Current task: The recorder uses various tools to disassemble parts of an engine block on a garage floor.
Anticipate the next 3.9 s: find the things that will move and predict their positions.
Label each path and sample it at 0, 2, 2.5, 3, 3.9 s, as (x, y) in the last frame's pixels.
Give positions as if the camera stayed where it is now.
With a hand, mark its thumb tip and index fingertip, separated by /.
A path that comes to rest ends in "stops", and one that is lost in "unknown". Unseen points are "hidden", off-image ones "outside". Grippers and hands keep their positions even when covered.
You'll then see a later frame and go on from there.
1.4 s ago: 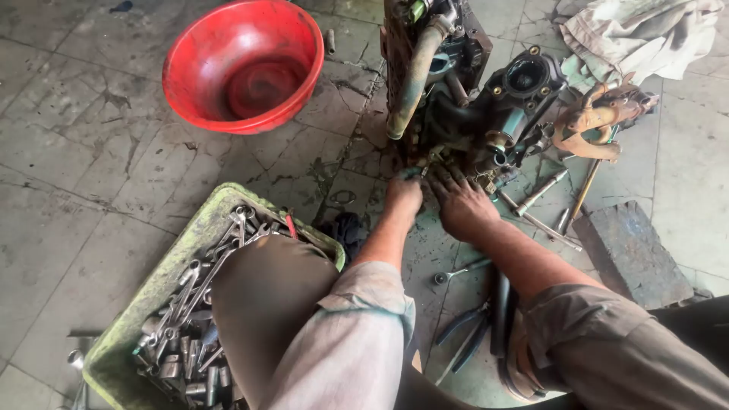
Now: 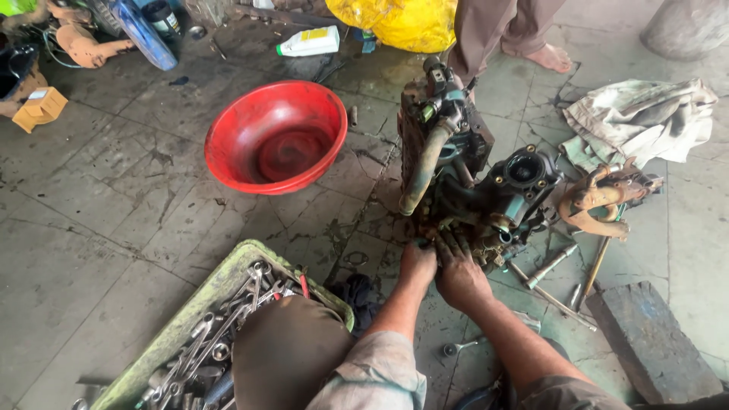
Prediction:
left hand: (434, 246)/(431, 241) (265, 172)/(274, 179) (276, 185)/(284, 191) (263, 158)/(276, 172) (434, 255)/(426, 255)

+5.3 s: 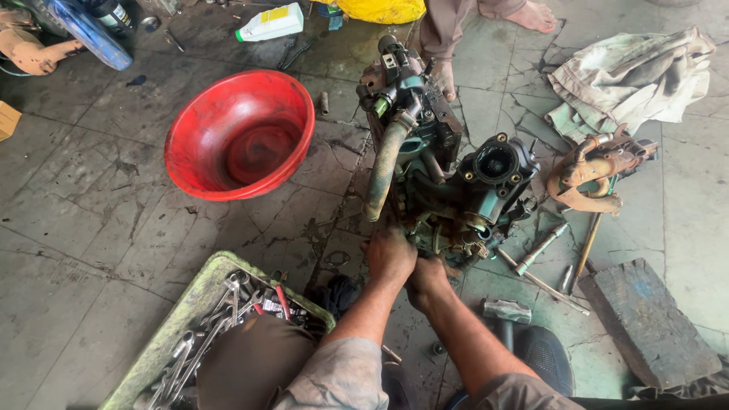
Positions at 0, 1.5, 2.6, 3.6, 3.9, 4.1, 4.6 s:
left hand: (409, 244)/(404, 242) (412, 241)/(401, 226) (427, 233)/(409, 229) (416, 262)/(418, 260) (422, 265)/(421, 260) (415, 268)/(415, 264) (423, 265)/(421, 263)
right hand: (403, 256)/(397, 255) (397, 261)/(389, 257) (405, 295)/(400, 302) (425, 262)/(418, 261) (428, 263)/(422, 261) (428, 258)/(424, 261) (437, 264)/(433, 258)

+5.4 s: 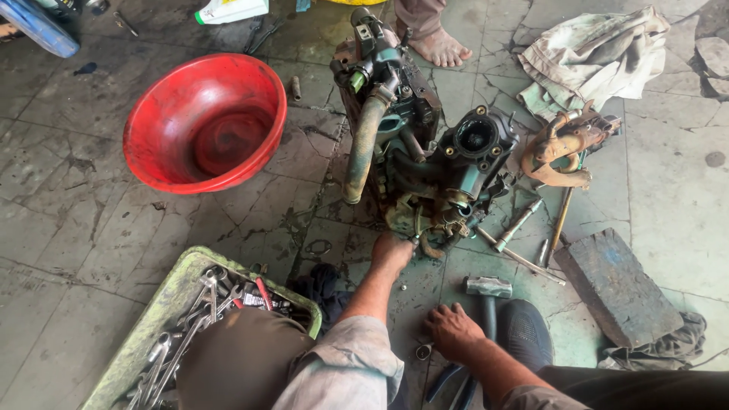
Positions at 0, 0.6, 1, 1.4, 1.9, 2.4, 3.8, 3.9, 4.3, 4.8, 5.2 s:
small ratchet wrench: (428, 348) (414, 275) (409, 264) (409, 263) (408, 258) (419, 262) (429, 243) (430, 242) (448, 331) stops
left hand: (415, 243)/(404, 244) (416, 246)/(412, 244) (416, 242)/(413, 240) (415, 243)/(414, 244) (412, 244)/(408, 246) (413, 242)/(407, 245) (433, 245)/(436, 249) (438, 244)/(437, 250) (433, 249)/(435, 250) (434, 248)/(433, 249) (432, 248)/(428, 251)
right hand: (431, 351)/(429, 324) (404, 279)/(410, 274) (402, 273)/(410, 264) (400, 269)/(406, 262) (409, 269)/(416, 275) (416, 268)/(413, 275) (429, 277)/(433, 268) (431, 282)/(435, 277) (453, 290)/(452, 291) (428, 259)/(420, 258) (428, 260)/(416, 260)

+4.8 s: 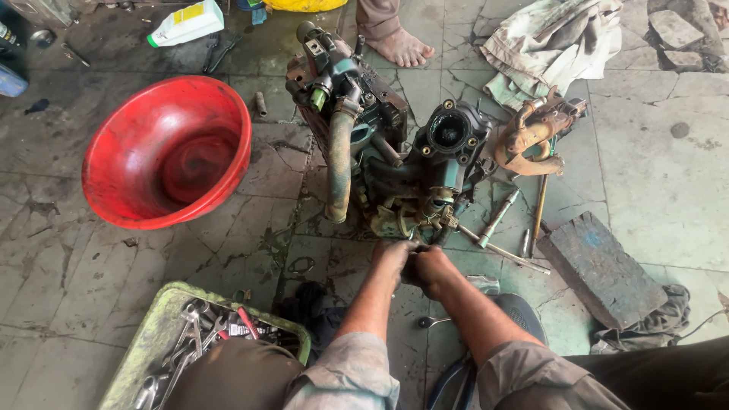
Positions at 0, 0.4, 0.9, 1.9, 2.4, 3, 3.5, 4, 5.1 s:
thin socket extension bar: hidden hidden hidden (408, 240) (404, 249) (404, 247) (400, 250) (397, 253) (408, 256)
left hand: (416, 242)/(415, 243) (413, 242)/(410, 245) (418, 244)/(411, 249) (389, 218)/(371, 215) (377, 219)/(376, 223) (375, 216)/(382, 221) stops
right hand: (411, 253)/(403, 253) (410, 254)/(399, 256) (412, 255)/(404, 254) (402, 244)/(400, 249) (408, 245)/(401, 250) (404, 245)/(398, 249) (405, 245)/(398, 248) (401, 244)/(397, 247) (412, 241)/(406, 236)

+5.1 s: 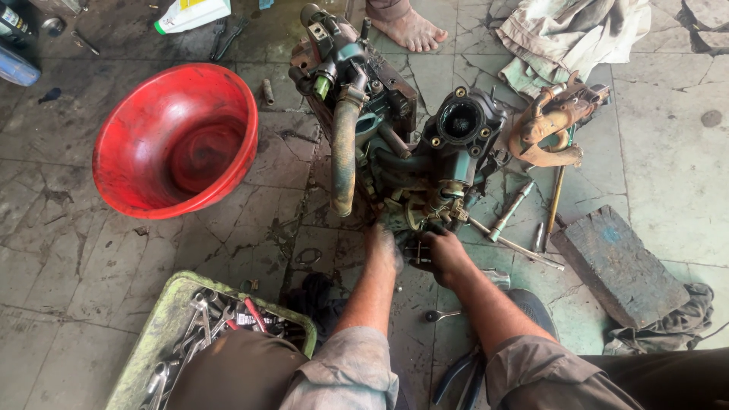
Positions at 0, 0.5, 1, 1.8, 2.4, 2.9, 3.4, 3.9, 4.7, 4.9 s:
rusty cylindrical engine part with curved pipe: (413, 212) (413, 212) (413, 212) (413, 212) (413, 212) (412, 215) (406, 216) (401, 241) (391, 296) (422, 311)
thin socket extension bar: (419, 249) (421, 247) (423, 238) (428, 247) hidden hidden hidden hidden (400, 275) (400, 275)
left hand: (387, 209)/(392, 209) (389, 217)/(397, 214) (392, 208)/(397, 207) (387, 214)/(387, 209) (391, 218)/(389, 211) (389, 211)/(370, 210) (384, 212)/(357, 219) (414, 217)/(405, 225) (312, 254)/(327, 240) (342, 288)/(340, 260)
right hand: (423, 234)/(417, 229) (425, 229)/(419, 227) (428, 222)/(422, 222) (429, 221)/(423, 224) (426, 221)/(418, 226) (443, 226)/(443, 220) (438, 218)/(434, 209) (421, 232)/(423, 235) (428, 282)/(425, 268) (480, 279)/(489, 267)

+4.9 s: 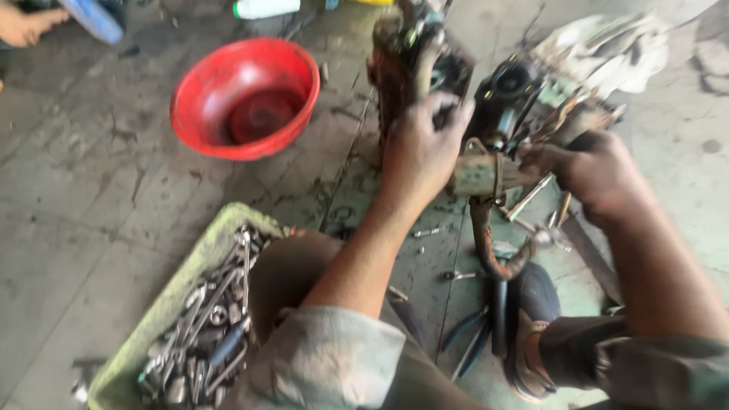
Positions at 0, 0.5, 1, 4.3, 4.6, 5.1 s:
rusty cylindrical engine part with curved pipe: (487, 175) (537, 126) (640, 80) (570, 173) stops
left hand: (473, 99)/(460, 103) (484, 140)/(472, 145) (492, 125)/(475, 127) outside/(15, 22) (439, 162)/(422, 170) (428, 140)/(426, 152)
right hand: (532, 153)/(535, 155) (608, 85)/(605, 102) (708, 61)/(696, 62) (453, 207)/(449, 204) (453, 190)/(450, 186) (460, 137)/(459, 129)

